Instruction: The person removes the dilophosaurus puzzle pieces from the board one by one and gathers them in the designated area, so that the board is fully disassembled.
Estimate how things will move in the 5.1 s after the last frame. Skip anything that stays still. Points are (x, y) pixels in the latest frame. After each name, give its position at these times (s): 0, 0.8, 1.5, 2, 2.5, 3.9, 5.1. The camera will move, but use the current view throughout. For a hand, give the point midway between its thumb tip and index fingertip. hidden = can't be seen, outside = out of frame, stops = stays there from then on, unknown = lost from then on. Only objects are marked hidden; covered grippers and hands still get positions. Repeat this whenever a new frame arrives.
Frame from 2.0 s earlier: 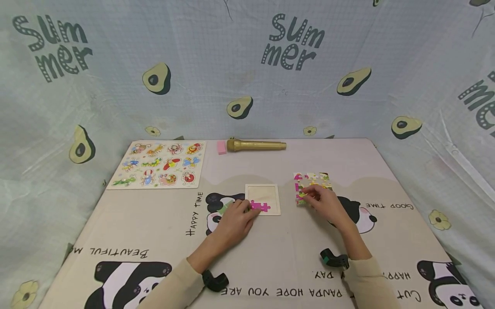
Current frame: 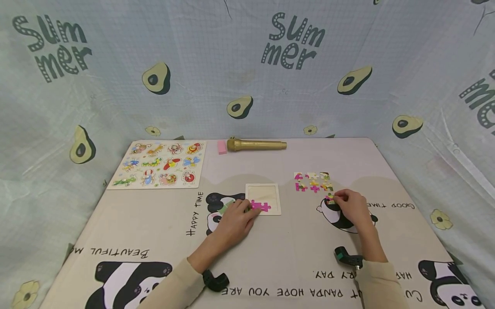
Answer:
right hand: (332, 197) (320, 184) (285, 181) (271, 191) (263, 205) (263, 207) (263, 201)

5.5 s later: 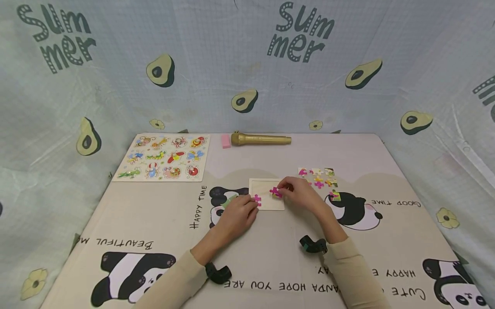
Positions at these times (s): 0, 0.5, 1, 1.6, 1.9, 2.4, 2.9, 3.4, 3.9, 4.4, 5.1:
magenta jigsaw piece: (276, 192) (297, 184) (312, 185) (319, 188) (320, 191) (320, 193) stops
right hand: (276, 191) (296, 182) (312, 182) (319, 186) (319, 190) (319, 189) (317, 191) (318, 193) (313, 183) (294, 182) (268, 193)

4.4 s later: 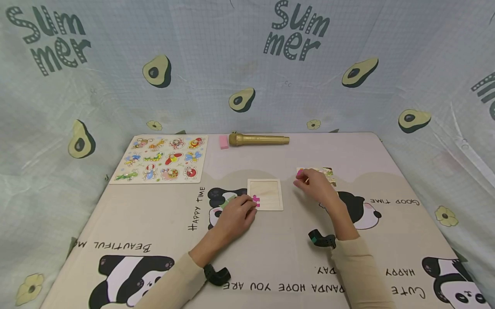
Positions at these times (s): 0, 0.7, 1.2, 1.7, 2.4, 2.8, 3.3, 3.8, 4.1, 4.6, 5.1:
pink and green corner jigsaw piece: (256, 201) (256, 201) (256, 201) (255, 200) (256, 200) (264, 194) (282, 183) (299, 182) (303, 186) (306, 192) (305, 192)
right hand: (292, 182) (266, 193) (257, 201) (256, 201) (256, 198) (264, 191) (283, 181) (299, 180) (303, 184) (306, 189) (304, 190)

